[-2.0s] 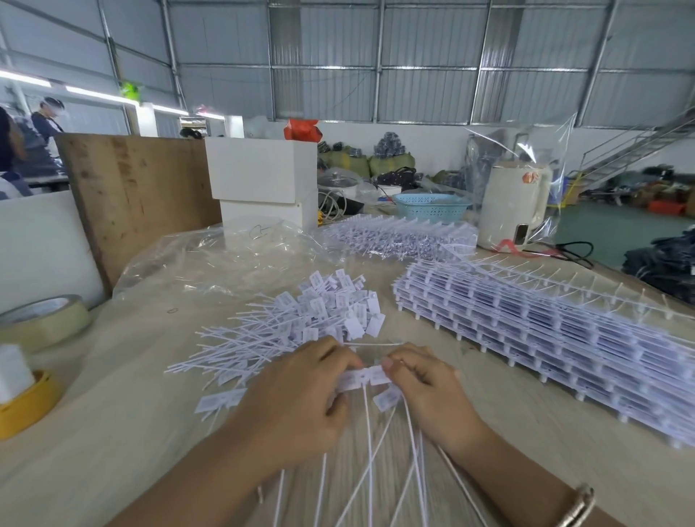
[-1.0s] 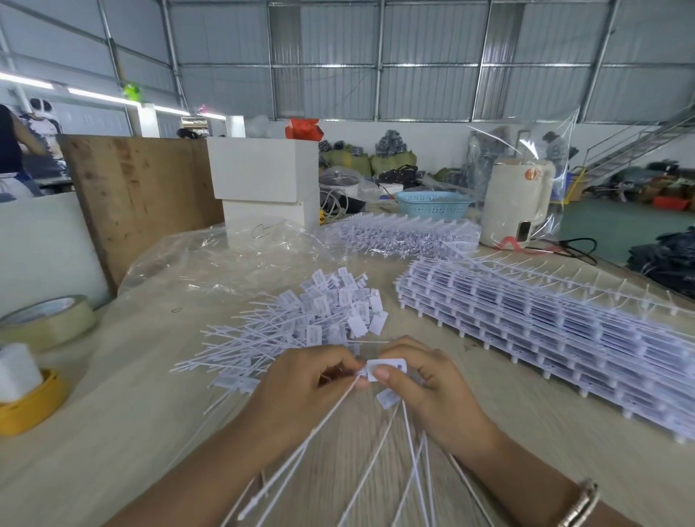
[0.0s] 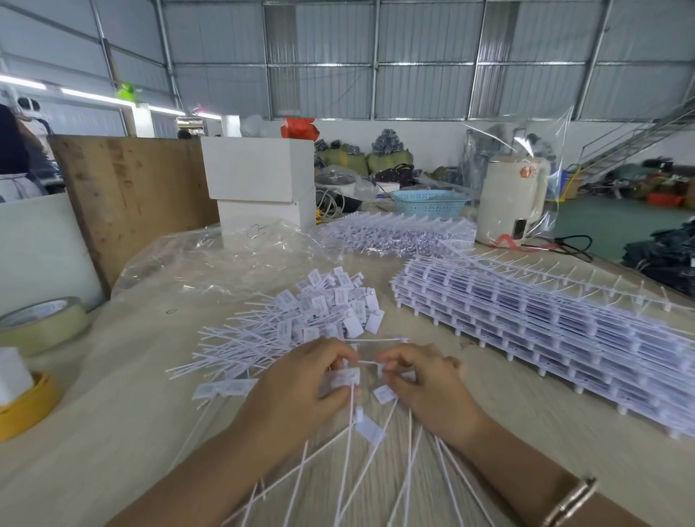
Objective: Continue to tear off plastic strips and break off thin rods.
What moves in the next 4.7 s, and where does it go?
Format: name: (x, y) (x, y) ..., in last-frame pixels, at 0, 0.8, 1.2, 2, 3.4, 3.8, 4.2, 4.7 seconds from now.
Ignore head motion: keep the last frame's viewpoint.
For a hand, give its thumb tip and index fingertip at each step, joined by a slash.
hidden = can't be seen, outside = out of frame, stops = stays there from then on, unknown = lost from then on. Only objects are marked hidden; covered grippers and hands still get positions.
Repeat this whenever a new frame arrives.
white plastic strip of tag ties: (337, 379) (348, 378) (349, 374) (343, 373) (351, 379) (352, 372) (347, 362) (343, 381)
left hand: (357, 386)/(359, 358) (349, 397)/(361, 373) (358, 376)/(358, 362) (362, 379)/(368, 372) (358, 393)/(357, 384) (349, 382)/(364, 368) (355, 361)/(363, 361) (354, 392)/(365, 363)
right hand: (379, 368)/(370, 362) (371, 364)/(378, 385) (355, 371)/(349, 364) (384, 358)/(382, 358) (356, 381)/(364, 395) (355, 369)/(349, 370) (382, 352)/(373, 357) (359, 382)/(359, 375)

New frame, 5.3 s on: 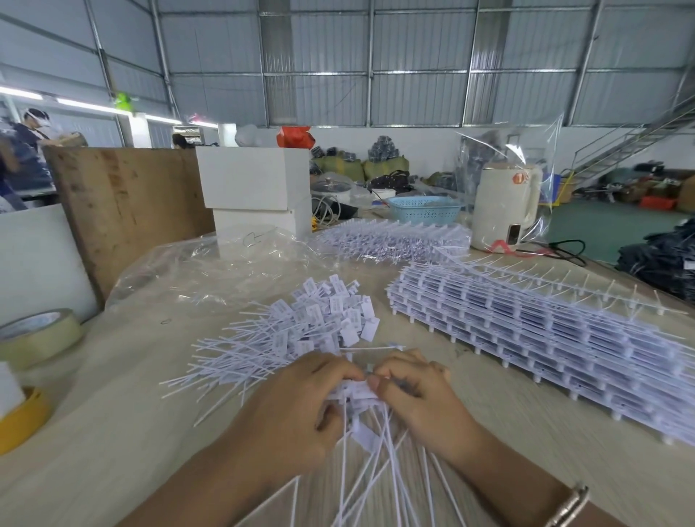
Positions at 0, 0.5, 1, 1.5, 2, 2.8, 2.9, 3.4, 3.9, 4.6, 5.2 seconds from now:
white plastic strip of tag ties: (347, 390) (343, 391) (345, 387) (328, 386) (348, 394) (346, 387) (346, 387) (346, 386) (329, 383) (336, 387) hidden
bunch of loose white tag ties: (382, 443) (382, 443) (382, 443) (382, 443) (382, 443) (382, 443) (382, 443) (382, 443) (382, 443) (384, 433) (351, 402)
left hand: (342, 404)/(366, 377) (347, 402)/(350, 390) (353, 398)/(362, 389) (345, 397)/(338, 386) (367, 402)/(366, 368) (356, 399)/(357, 389) (356, 397)/(362, 378) (355, 398)/(362, 370) (340, 392)/(354, 364) (338, 397)/(293, 423) (331, 407)/(323, 387)
right hand: (364, 376)/(374, 398) (348, 385)/(348, 398) (350, 382)/(342, 394) (357, 386)/(363, 390) (351, 399)/(343, 398) (349, 385)/(351, 398) (350, 382)/(347, 389) (354, 379)/(341, 380) (369, 367)/(372, 371) (415, 422)/(440, 450) (422, 368)/(391, 377)

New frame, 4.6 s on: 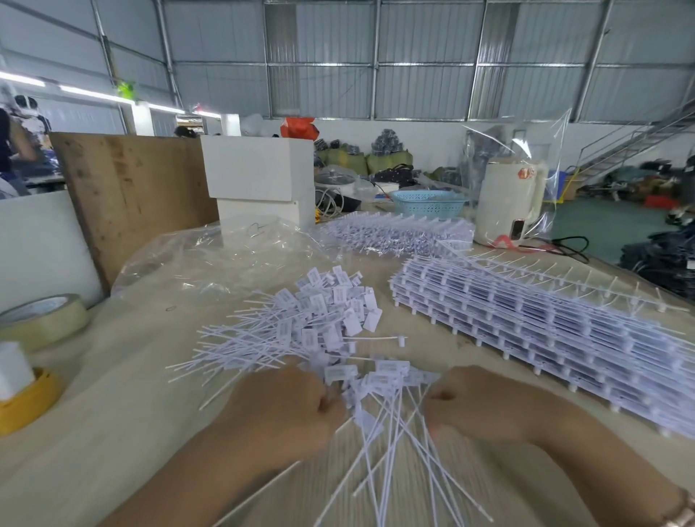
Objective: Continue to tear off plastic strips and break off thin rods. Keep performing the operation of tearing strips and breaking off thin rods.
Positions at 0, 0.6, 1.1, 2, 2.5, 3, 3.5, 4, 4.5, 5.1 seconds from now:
bunch of loose white tag ties: (389, 415) (356, 386) (353, 328) hidden hidden hidden hidden hidden hidden hidden
long white plastic strip of tag ties: hidden hidden hidden hidden hidden hidden hidden (514, 329) (507, 327) (301, 369)
left hand: (342, 384)/(297, 408) (334, 394)/(326, 375) (334, 346)/(341, 333) (239, 362)/(294, 327) (310, 399)/(303, 396) (320, 383)/(340, 362) (442, 360)/(456, 359) (468, 311)/(486, 323) (467, 309)/(476, 313) (347, 299)/(347, 324)
right hand: (417, 409)/(441, 436) (425, 358)/(393, 365) (474, 335)/(449, 333) (418, 357)/(400, 355) (409, 372)/(388, 370) (408, 370)/(387, 368) (468, 309)/(461, 301) (512, 319)/(506, 309) (481, 304)/(482, 316) (505, 286)/(493, 293)

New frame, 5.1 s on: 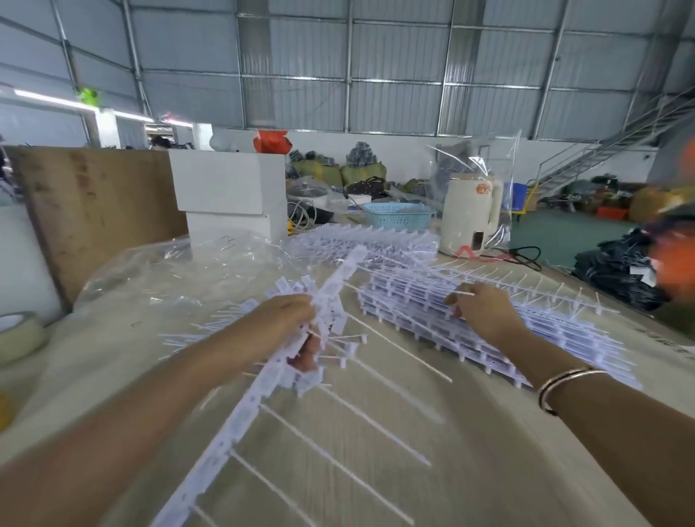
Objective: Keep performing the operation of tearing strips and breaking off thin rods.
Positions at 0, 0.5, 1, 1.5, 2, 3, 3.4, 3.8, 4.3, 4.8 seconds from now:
long white plastic strip of tag ties: (266, 380) (274, 379) (227, 406) (211, 401) (202, 399) (205, 400) (222, 398) (215, 399) (216, 394) (221, 392)
white plastic tag tie: hidden hidden hidden hidden (382, 373) (375, 443) stops
white plastic tag tie: hidden hidden hidden hidden hidden hidden hidden (381, 401) (393, 346) (392, 447)
left hand: (311, 312)/(311, 336) (287, 368)/(286, 386) (351, 371)/(346, 366) (336, 387)/(334, 384) (344, 400)/(337, 402) (321, 382)/(330, 367) (324, 373)/(330, 376) (332, 390)/(338, 385) (327, 380)/(338, 369) (331, 378)/(339, 351)
right hand: (459, 295)/(450, 302) (400, 330)/(390, 336) (350, 360)/(378, 376) (351, 403)/(340, 378) (353, 376)/(353, 392) (356, 398)/(339, 369) (363, 372)/(350, 358) (340, 389)/(341, 395) (389, 345)/(366, 348) (369, 393)/(334, 360)

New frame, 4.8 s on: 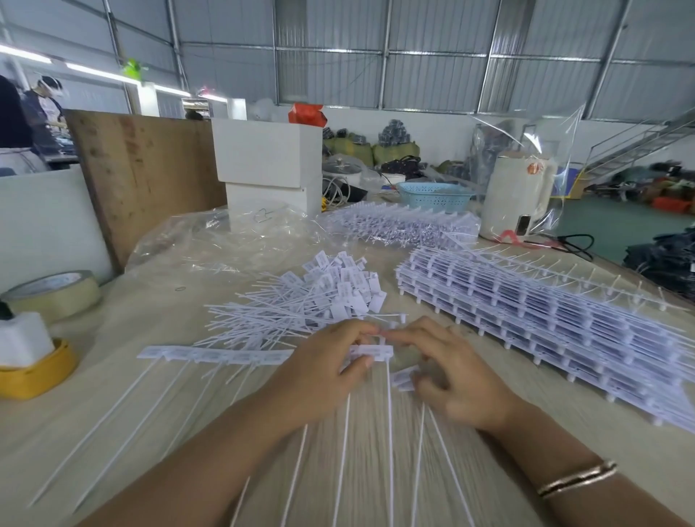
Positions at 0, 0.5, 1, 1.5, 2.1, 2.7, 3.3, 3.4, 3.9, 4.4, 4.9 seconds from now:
long white plastic strip of tag ties: (266, 356) (277, 357) (281, 351) (278, 355) (285, 358) (293, 350) (300, 356) (299, 355) (319, 355) (329, 355) (328, 352)
white plastic tag tie: hidden hidden (452, 313) (444, 409) (435, 433) (435, 433) hidden hidden hidden hidden hidden
white plastic tag tie: hidden hidden hidden hidden hidden (420, 337) (429, 373) (428, 405) hidden hidden hidden
white plastic tag tie: hidden hidden hidden hidden hidden hidden hidden hidden hidden (437, 332) (420, 399)
left hand: (374, 353)/(383, 327) (367, 351)/(368, 355) (379, 357)/(379, 355) (359, 356)/(380, 338) (375, 345)/(381, 321) (374, 351)/(371, 349) (365, 352)/(380, 334) (359, 349)/(376, 327) (373, 344)/(377, 331) (373, 353)/(361, 355) (347, 343)/(363, 345)
right hand: (412, 370)/(377, 335) (396, 355)/(383, 341) (435, 312)/(427, 341) (427, 361)/(394, 362) (397, 352)/(380, 338) (402, 343)/(389, 344) (425, 356)/(401, 335) (430, 366)/(400, 356) (391, 352)/(373, 338) (409, 333)/(416, 362) (424, 358)/(385, 346)

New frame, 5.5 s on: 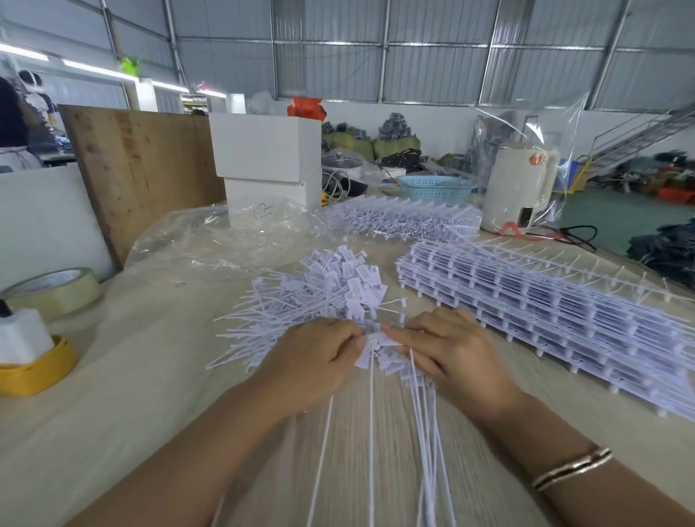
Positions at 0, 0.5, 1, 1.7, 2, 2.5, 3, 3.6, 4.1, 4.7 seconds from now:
long white plastic strip of tag ties: (342, 346) (347, 346) (341, 335) (355, 340) (357, 342) (353, 338) (349, 335) (359, 339) (361, 340) (356, 327)
white plastic tag tie: hidden (424, 331) (463, 313) (450, 424) hidden hidden hidden hidden hidden hidden
white plastic tag tie: hidden hidden hidden hidden hidden (441, 349) (438, 391) hidden hidden hidden
white plastic tag tie: hidden hidden hidden hidden hidden hidden hidden hidden (429, 365) (415, 413)
left hand: (363, 334)/(364, 339) (374, 348)/(366, 350) (357, 331)/(354, 343) (371, 338)/(378, 328) (372, 341)/(378, 331) (367, 341)/(358, 346) (361, 335)/(362, 331) (375, 333)/(376, 332) (374, 345)/(368, 337) (363, 331)/(366, 326)
right hand: (398, 343)/(383, 326) (398, 336)/(399, 356) (446, 312)/(430, 323) (435, 340)/(401, 329) (389, 347)/(371, 332) (394, 341)/(388, 338) (429, 357)/(402, 341) (391, 341)/(376, 324) (393, 346)/(379, 334) (444, 319)/(424, 317)

